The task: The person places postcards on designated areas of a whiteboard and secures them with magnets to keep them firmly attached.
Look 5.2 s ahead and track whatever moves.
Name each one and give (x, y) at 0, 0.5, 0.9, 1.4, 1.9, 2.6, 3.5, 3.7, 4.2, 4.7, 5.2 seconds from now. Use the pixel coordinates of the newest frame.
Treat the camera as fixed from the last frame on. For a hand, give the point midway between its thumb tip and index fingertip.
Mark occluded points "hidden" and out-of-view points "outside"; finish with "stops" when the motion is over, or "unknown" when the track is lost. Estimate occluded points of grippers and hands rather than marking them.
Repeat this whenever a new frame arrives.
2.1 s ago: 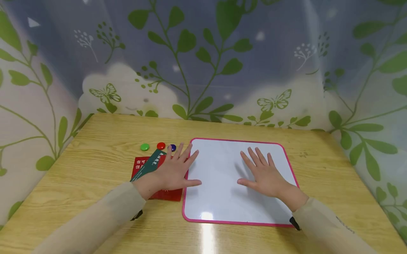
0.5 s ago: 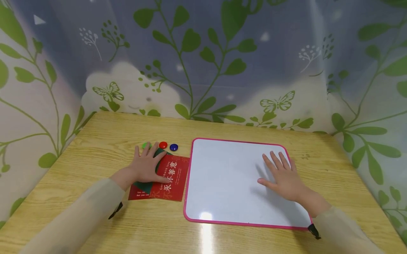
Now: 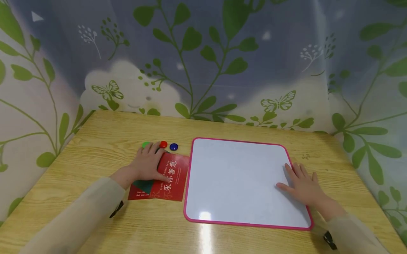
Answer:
red postcard with gold pattern: (171, 177) (171, 176) (171, 177) (170, 177) (177, 169) (199, 168) (209, 173) stops
left hand: (170, 162) (169, 158) (167, 155) (166, 153) (169, 147) (188, 146) (200, 152) (200, 151) (194, 147) (184, 140) (176, 142)

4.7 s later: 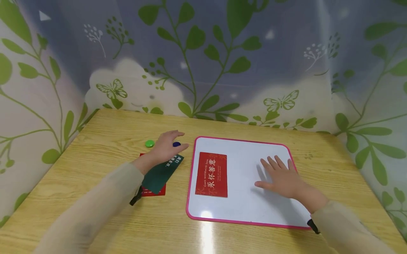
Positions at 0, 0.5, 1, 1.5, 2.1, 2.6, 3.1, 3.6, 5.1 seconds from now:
blue round magnet: (176, 145) (176, 145) (176, 145) (176, 145) (176, 145) (176, 145) (176, 145) (177, 145) (201, 147)
left hand: (187, 139) (179, 140) (175, 142) (175, 143) unknown
right hand: (255, 169) (239, 173) (223, 176) (215, 181) stops

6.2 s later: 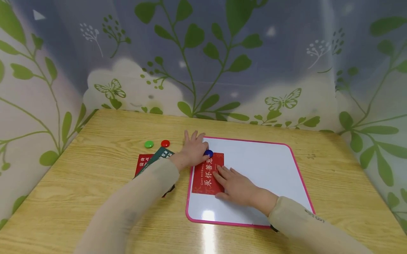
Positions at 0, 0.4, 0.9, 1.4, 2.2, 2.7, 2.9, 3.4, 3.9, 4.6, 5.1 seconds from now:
dark green postcard: (159, 157) (159, 157) (159, 157) (159, 157) (152, 182) (155, 182) (155, 180) (153, 176) (153, 172) (149, 175) (150, 172)
left hand: (208, 152) (204, 150) (180, 152) (163, 160) (165, 167) (171, 164) (173, 165) (171, 162) (169, 157) (157, 153) (154, 149)
right hand: (214, 182) (213, 182) (213, 181) (225, 174) (253, 169) (254, 170) (253, 169) (253, 170) (253, 169) (275, 173) (278, 176)

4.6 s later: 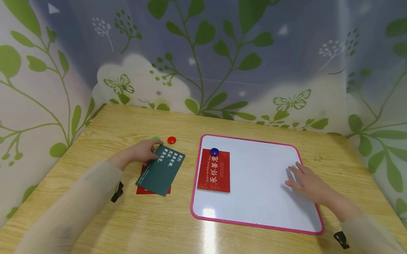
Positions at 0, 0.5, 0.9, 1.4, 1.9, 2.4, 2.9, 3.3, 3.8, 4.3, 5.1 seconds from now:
dark green postcard: (162, 169) (163, 166) (170, 158) (187, 153) (206, 154) (227, 160) (242, 166) (248, 170) (246, 172) (249, 174) (248, 176)
left hand: (163, 149) (160, 145) (164, 139) (178, 135) (196, 135) (216, 140) (229, 146) (236, 148) (235, 150) (236, 153) (225, 145)

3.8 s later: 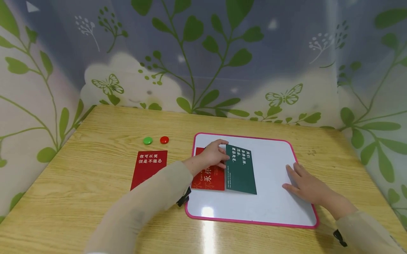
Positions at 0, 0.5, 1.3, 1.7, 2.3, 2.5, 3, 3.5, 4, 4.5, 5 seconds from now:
left hand: (229, 148) (230, 151) (218, 144) (198, 136) (169, 134) (166, 135) (165, 137) stops
right hand: (281, 175) (280, 175) (280, 175) (275, 173) (249, 180) stops

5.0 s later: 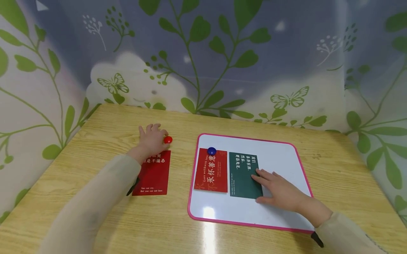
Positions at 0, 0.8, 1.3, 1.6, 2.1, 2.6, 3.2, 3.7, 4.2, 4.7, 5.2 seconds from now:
red round magnet: (168, 140) (168, 139) (169, 138) (171, 136) (184, 135) (200, 134) (228, 141) (240, 151) (245, 155) stops
left hand: (170, 139) (169, 139) (170, 138) (172, 137) (185, 137) (200, 135) (227, 141) (239, 149) (244, 153) stops

